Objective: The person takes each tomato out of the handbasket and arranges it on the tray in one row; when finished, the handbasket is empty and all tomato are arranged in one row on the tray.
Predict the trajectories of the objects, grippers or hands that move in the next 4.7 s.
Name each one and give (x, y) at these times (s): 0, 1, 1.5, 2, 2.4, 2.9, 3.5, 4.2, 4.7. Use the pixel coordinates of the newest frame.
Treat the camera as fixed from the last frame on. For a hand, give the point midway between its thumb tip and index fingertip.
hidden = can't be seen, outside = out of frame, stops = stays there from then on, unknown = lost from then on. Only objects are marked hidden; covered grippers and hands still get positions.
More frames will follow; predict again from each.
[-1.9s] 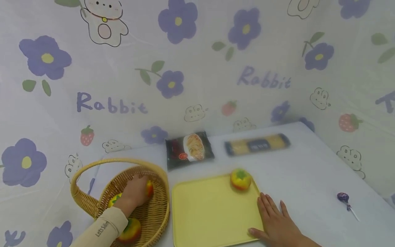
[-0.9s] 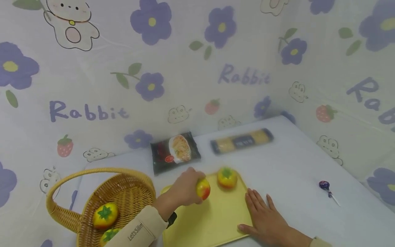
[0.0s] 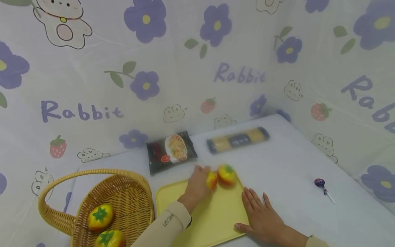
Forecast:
yellow-red tomato: (110, 242) (111, 242) (112, 238) (168, 206) (187, 185) stops
left hand: (213, 173) (130, 232) (132, 226) (178, 199) (193, 181) (197, 179) (186, 183) unknown

